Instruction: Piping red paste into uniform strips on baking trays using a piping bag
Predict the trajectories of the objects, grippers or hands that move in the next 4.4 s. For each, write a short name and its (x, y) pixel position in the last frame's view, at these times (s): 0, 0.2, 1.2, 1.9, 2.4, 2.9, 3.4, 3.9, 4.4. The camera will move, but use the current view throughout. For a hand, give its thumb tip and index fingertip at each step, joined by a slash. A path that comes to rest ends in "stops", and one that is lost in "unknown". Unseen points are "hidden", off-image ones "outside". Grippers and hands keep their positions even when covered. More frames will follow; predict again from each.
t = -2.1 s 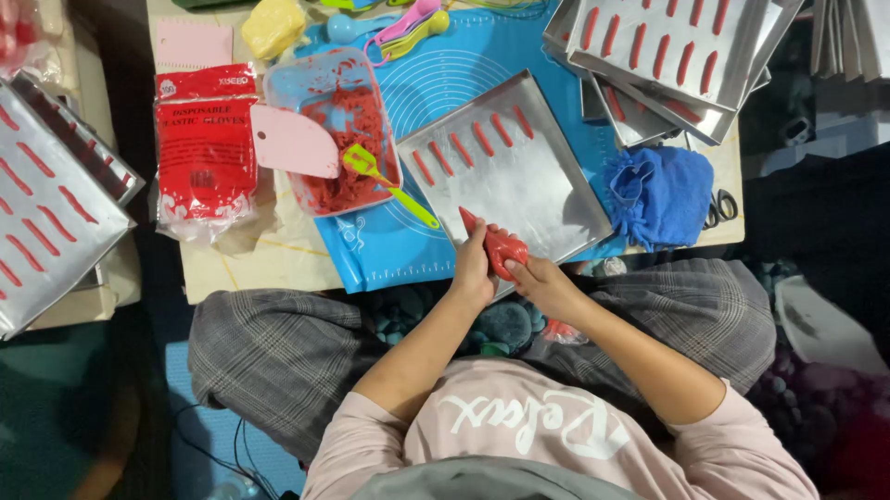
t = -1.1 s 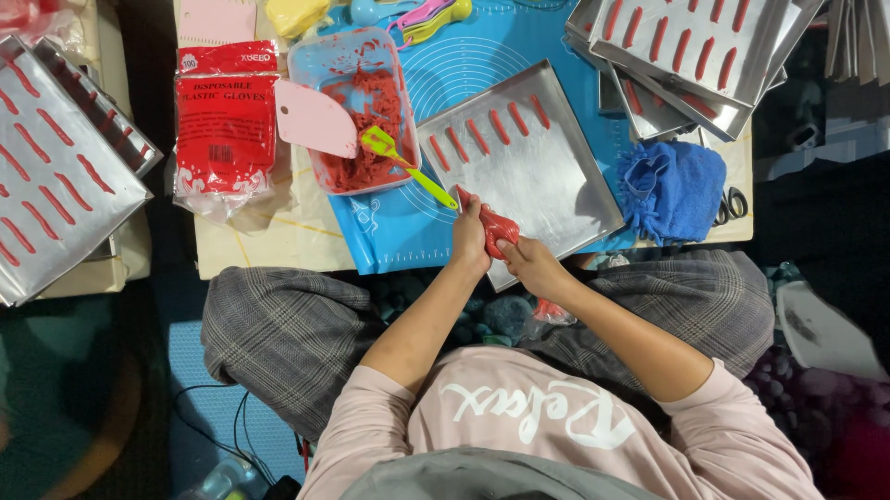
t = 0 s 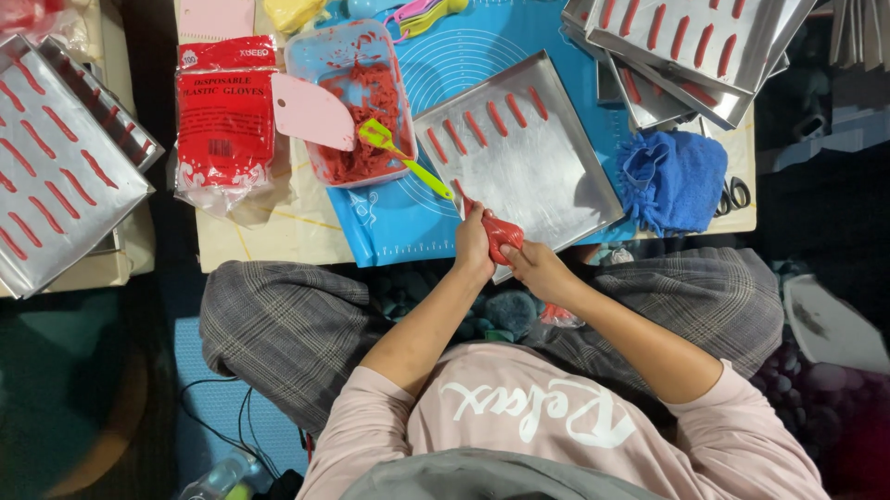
piping bag of red paste: (503, 237) (503, 238) (510, 246) (515, 242) (524, 232) (532, 213) (544, 205) (518, 196) (512, 200)
left hand: (477, 202)/(482, 209) (477, 204)/(482, 212) (484, 214)/(471, 209) (479, 210)/(485, 212) (510, 198)/(511, 199) (540, 197)/(530, 201) (571, 188)/(579, 230) (549, 186)/(533, 208) (539, 184)/(525, 194)
right hand: (502, 245)/(511, 269) (504, 246)/(513, 272) (508, 255)/(515, 279) (518, 249)/(527, 275) (528, 248)/(533, 269) (536, 245)/(539, 228) (550, 240)/(555, 251) (541, 243)/(547, 266) (538, 261)/(549, 281)

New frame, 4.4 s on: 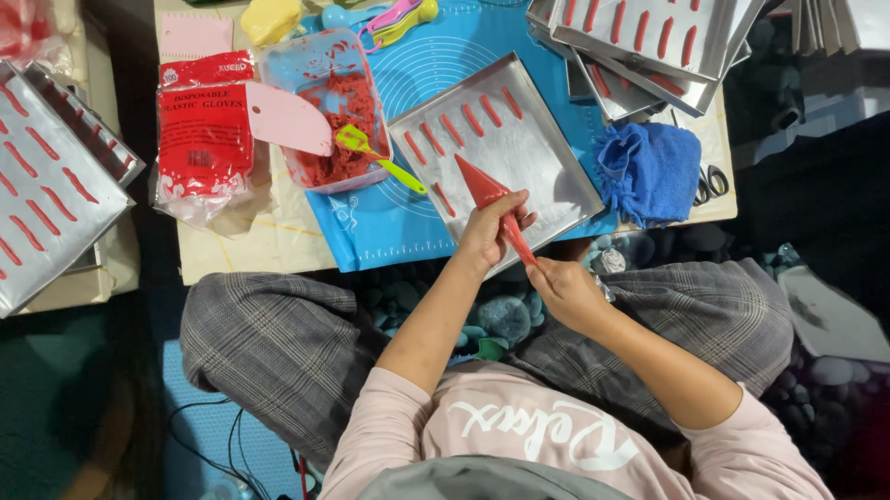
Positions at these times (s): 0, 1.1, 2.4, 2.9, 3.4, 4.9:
piping bag of red paste: (501, 208) (514, 224) (514, 226) (515, 228) (516, 231) (523, 237)
right hand: (529, 267)/(541, 287) (504, 226)/(514, 262) (505, 231)/(516, 262) (508, 234)/(517, 267) (510, 236)/(518, 269) (519, 240)/(528, 274)

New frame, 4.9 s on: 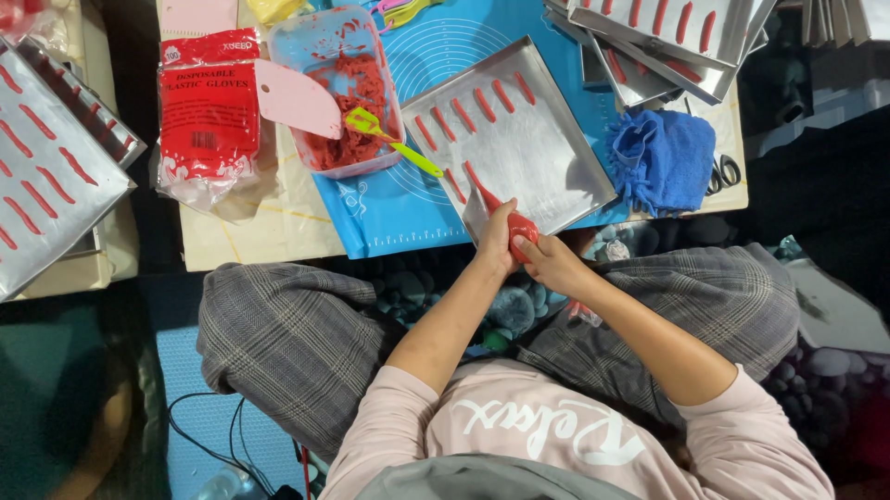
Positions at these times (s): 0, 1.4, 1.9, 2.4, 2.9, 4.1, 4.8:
piping bag of red paste: (520, 232) (532, 225) (542, 220) (537, 204) (535, 204) (537, 206) (543, 215)
left hand: (514, 197)/(514, 213) (524, 195)/(524, 205) (535, 186)/(534, 200) (520, 162)/(525, 183) (517, 162)/(521, 184) (518, 167)/(523, 188) (523, 174)/(527, 198)
right hand: (517, 235)/(526, 269) (537, 217)/(533, 244) (553, 209)/(547, 240) (542, 197)/(537, 227) (539, 194)/(536, 225) (541, 198)/(539, 229) (548, 206)/(546, 239)

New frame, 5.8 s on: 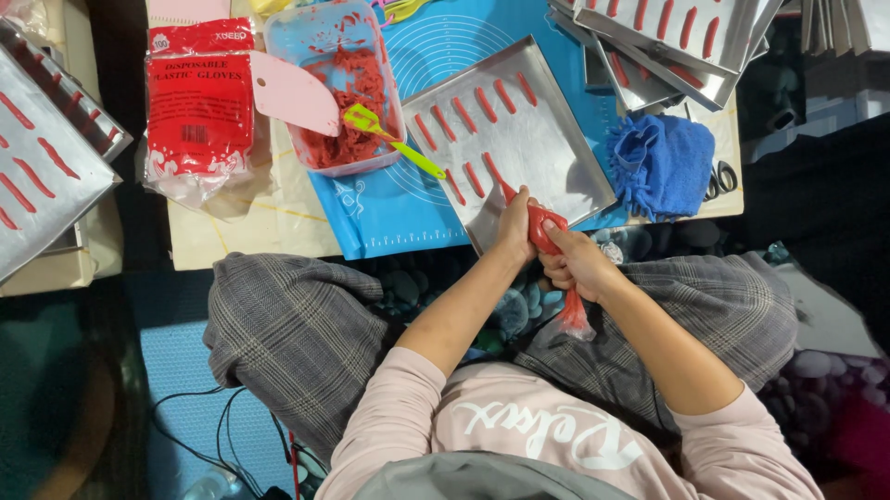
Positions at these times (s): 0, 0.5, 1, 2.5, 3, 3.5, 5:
piping bag of red paste: (545, 228) (544, 226) (559, 225) (532, 164) (544, 181) (541, 187) (543, 192)
left hand: (524, 185)/(528, 208) (526, 186)/(529, 205) (552, 179)/(560, 205) (556, 138)/(540, 150) (557, 152)/(543, 157) (542, 155)/(544, 172) (539, 157)/(541, 177)
right hand: (550, 219)/(547, 250) (552, 217)/(548, 248) (563, 215)/(561, 242) (552, 210)/(547, 230) (551, 193)/(547, 209) (541, 188)/(543, 208) (545, 189)/(542, 214)

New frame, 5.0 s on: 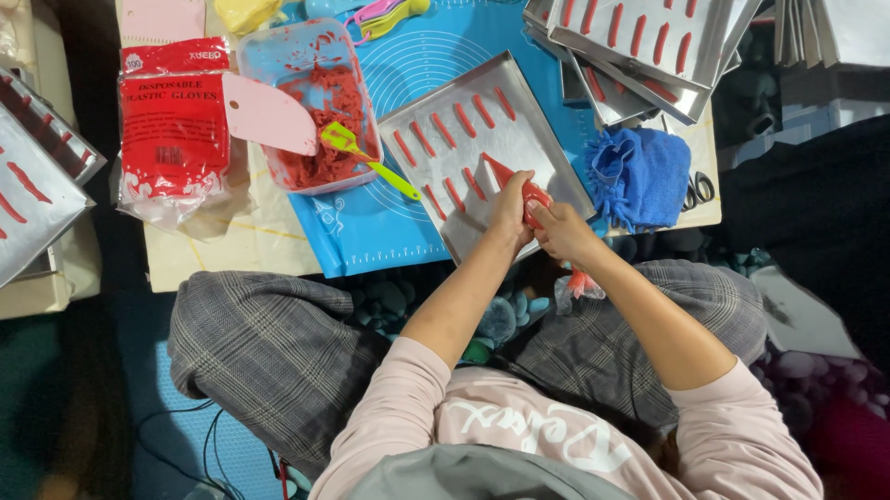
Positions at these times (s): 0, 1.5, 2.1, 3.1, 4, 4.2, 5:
piping bag of red paste: (534, 203) (538, 218) (540, 223) (540, 222) (549, 188) stops
left hand: (529, 168)/(532, 187) (529, 183)/(530, 200) (531, 187)/(531, 205) (533, 190)/(532, 205) (528, 150)/(537, 168) stops
right hand: (535, 200)/(533, 225) (539, 214)/(538, 240) (542, 221)/(542, 247) (545, 217)/(544, 244) (553, 187)/(553, 208) stops

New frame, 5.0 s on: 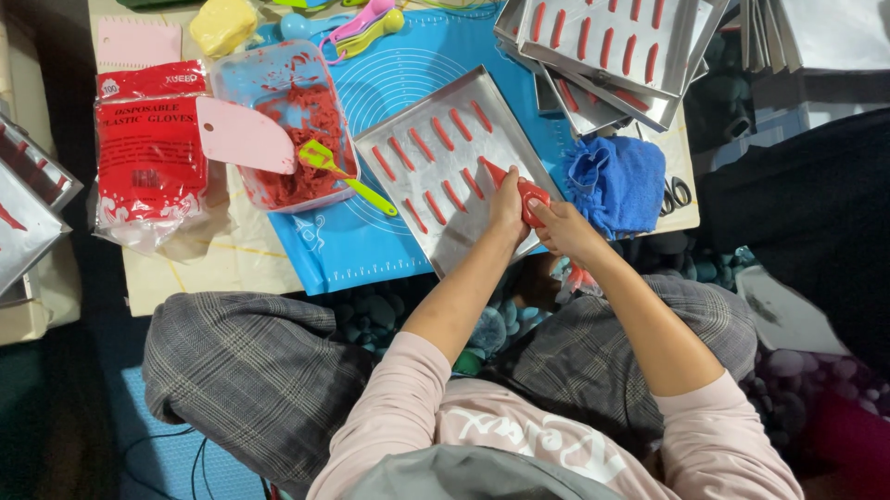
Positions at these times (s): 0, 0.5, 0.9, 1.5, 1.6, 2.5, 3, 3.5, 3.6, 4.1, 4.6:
piping bag of red paste: (533, 201) (534, 206) (537, 212) (542, 218) (542, 218) (546, 224) (546, 224) (559, 222) (559, 213) (554, 180) (553, 182)
left hand: (511, 166)/(520, 181) (513, 170)/(523, 185) (516, 176)/(527, 191) (519, 181)/(531, 196) (520, 181)/(532, 198) (525, 187)/(537, 203) (525, 190)/(536, 205) (539, 181)/(547, 198) (529, 175)/(548, 188) (518, 149)/(537, 158) (520, 150)/(537, 159)
right hand: (534, 198)/(534, 222) (536, 203)/(537, 228) (540, 211)/(541, 235) (545, 218)/(546, 240) (546, 220)/(548, 240) (548, 225)/(548, 248) (549, 224)/(548, 248) (563, 219)/(566, 241) (567, 211)/(568, 234) (558, 178)/(558, 198) (558, 180)/(556, 198)

